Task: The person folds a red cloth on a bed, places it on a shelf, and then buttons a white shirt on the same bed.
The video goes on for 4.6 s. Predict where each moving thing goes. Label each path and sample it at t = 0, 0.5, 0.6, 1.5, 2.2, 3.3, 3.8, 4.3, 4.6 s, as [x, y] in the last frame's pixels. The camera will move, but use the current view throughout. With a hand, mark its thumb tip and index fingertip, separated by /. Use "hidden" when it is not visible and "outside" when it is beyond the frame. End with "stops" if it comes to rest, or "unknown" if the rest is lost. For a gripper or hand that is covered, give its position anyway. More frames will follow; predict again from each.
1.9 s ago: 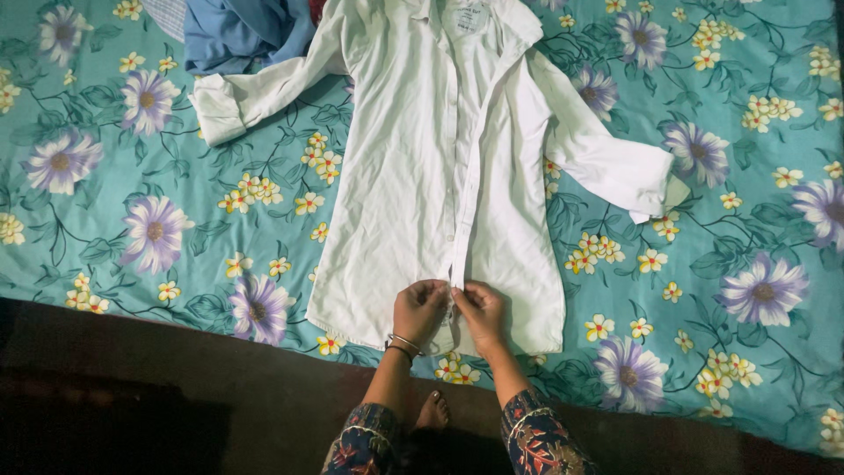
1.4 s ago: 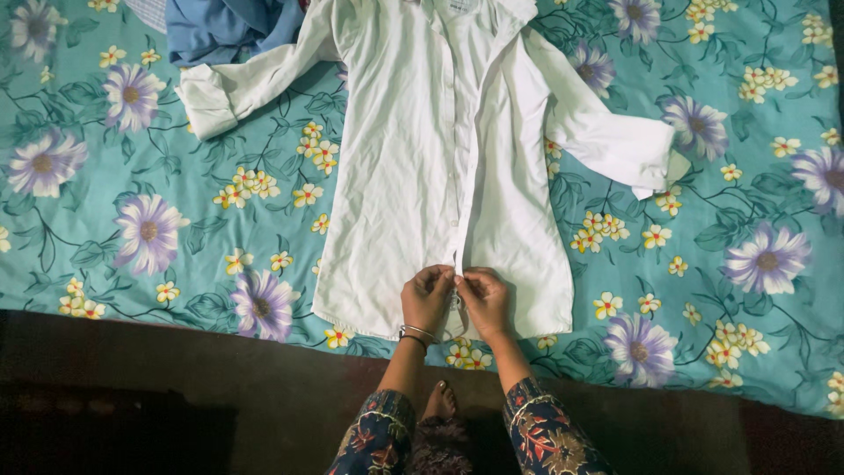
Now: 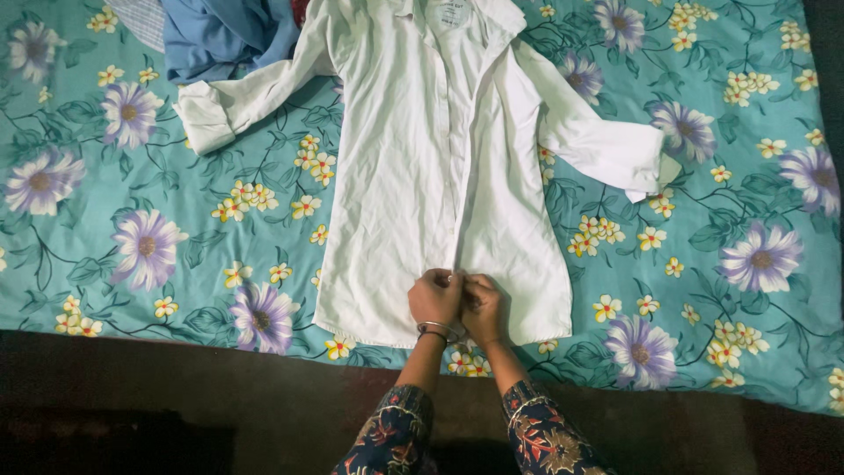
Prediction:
left hand: [458, 272]/[445, 275] [449, 265]/[449, 270] [449, 269]/[448, 270] [446, 235]/[448, 225] [453, 226]/[447, 227] [450, 225]/[446, 226] [454, 225]/[452, 228] [450, 223]/[443, 230] [446, 226]/[441, 224]
right hand: [460, 288]/[456, 281] [461, 278]/[460, 271] [462, 279]/[461, 268] [466, 278]/[465, 268] [461, 228]/[462, 227] [458, 231]/[456, 227] [475, 230]/[460, 233] [455, 237]/[455, 230] [456, 236]/[455, 232]

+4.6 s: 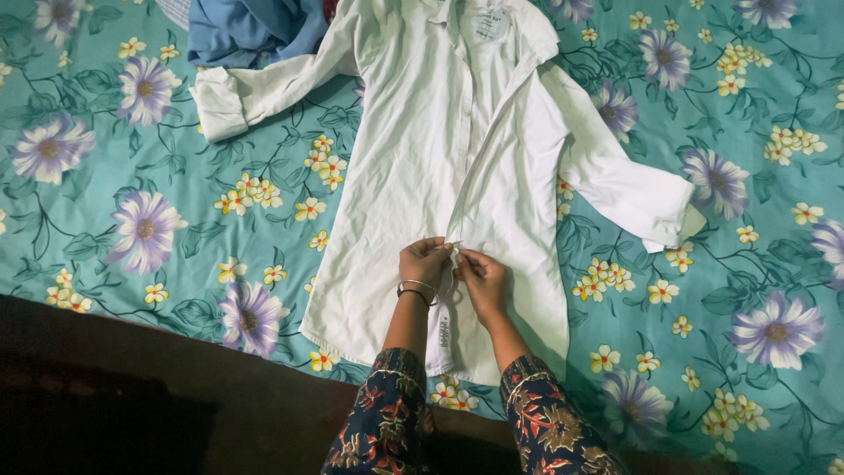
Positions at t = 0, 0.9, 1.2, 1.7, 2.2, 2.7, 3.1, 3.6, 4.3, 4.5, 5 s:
white long-sleeved shirt: [455, 179] [450, 171] [448, 176] [451, 175] [447, 168] [448, 168] [447, 163] [452, 165] [447, 168] [446, 168] [451, 174]
left hand: [449, 245]/[445, 242] [448, 242]/[445, 219] [441, 211]/[449, 202] [450, 206]/[444, 206] [444, 197]/[442, 196] [450, 195]/[445, 193] [448, 190]/[444, 192] [450, 203]/[446, 195] [452, 153]/[453, 147] stops
right hand: [458, 258]/[457, 253] [462, 254]/[464, 243] [464, 236]/[466, 233] [458, 209]/[464, 213] [452, 200]/[451, 200] [454, 206]/[454, 201] [452, 204]/[454, 198] [461, 198]/[459, 195] [460, 203]/[457, 200] [466, 181]/[468, 178] [467, 154]/[468, 156]

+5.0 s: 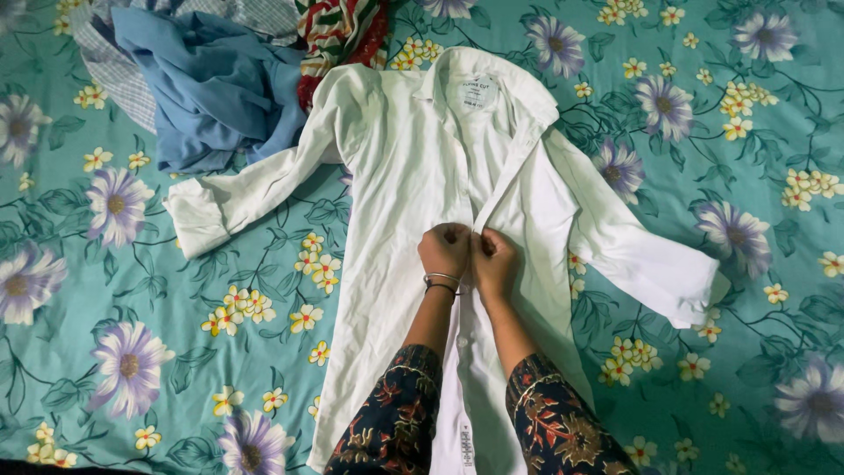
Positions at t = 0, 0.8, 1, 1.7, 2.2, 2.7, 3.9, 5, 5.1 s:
left hand: [465, 231]/[462, 230] [467, 232]/[465, 228] [474, 232]/[466, 227] [465, 228]/[459, 228] [464, 229]/[457, 227] [464, 228]/[456, 228] [460, 228]/[450, 224] [457, 182]/[456, 180] [460, 183]/[458, 179]
right hand: [475, 235]/[476, 236] [479, 238]/[473, 237] [476, 246]/[473, 235] [474, 237]/[472, 230] [472, 236]/[467, 232] [471, 236]/[467, 235] [472, 236]/[469, 235] [463, 173]/[488, 170] [466, 175]/[491, 175]

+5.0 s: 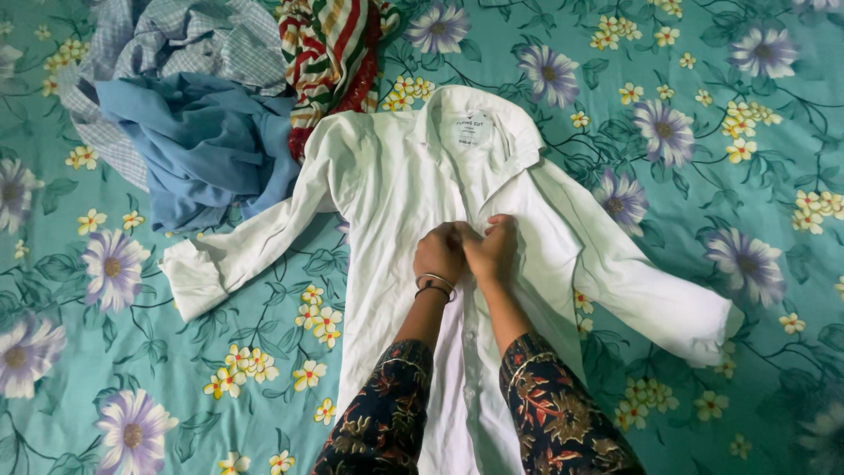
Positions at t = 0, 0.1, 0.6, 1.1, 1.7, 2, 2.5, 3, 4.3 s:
left hand: [458, 234]/[457, 230] [461, 234]/[459, 230] [465, 223]/[458, 226] [458, 224]/[456, 226] [460, 222]/[457, 223] [458, 218]/[458, 222] [458, 222]/[458, 221] [462, 224]/[455, 224] [451, 187]/[450, 185]
right hand: [464, 224]/[489, 220] [467, 225]/[492, 224] [474, 219]/[479, 222] [467, 230]/[466, 227] [474, 228]/[468, 228] [468, 229]/[466, 226] [462, 234]/[463, 229] [469, 232]/[471, 226] [476, 229]/[466, 232]

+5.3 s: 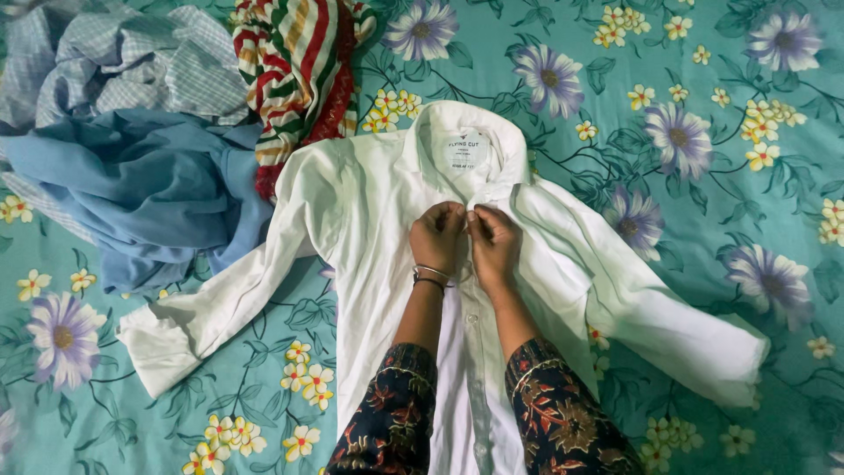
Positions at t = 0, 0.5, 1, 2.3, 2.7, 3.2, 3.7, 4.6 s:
left hand: [462, 208]/[460, 210] [460, 207]/[457, 207] [459, 209]/[457, 204] [454, 214]/[448, 206] [420, 208]/[428, 183] [456, 165]/[453, 157] [458, 163]/[451, 167] [456, 185]/[450, 163]
right hand: [470, 214]/[472, 210] [471, 211]/[470, 208] [468, 216]/[468, 210] [468, 222]/[475, 220] [477, 221]/[480, 208] [476, 168]/[471, 157] [465, 182]/[468, 173] [466, 179]/[466, 166]

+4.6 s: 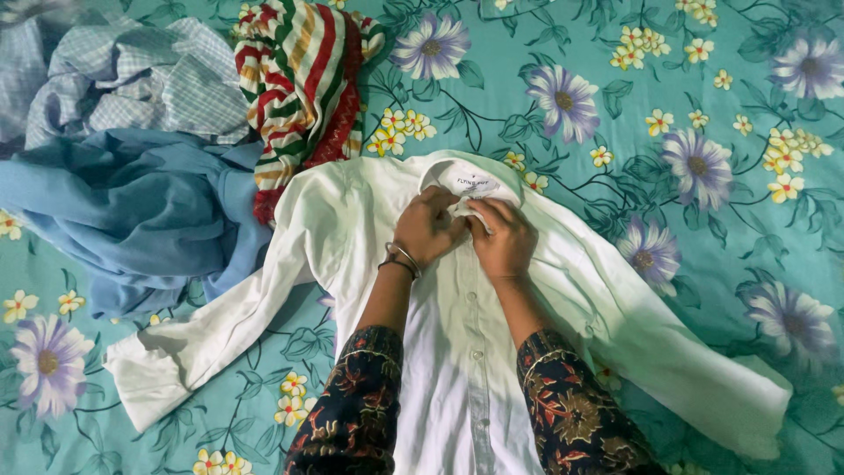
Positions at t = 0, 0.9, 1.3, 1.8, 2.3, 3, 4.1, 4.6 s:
left hand: [462, 224]/[456, 200] [460, 207]/[456, 204] [465, 199]/[456, 198] [466, 195]/[456, 196] [465, 198]/[455, 201] [456, 215]/[458, 195] [461, 209]/[464, 195] [460, 209]/[464, 196]

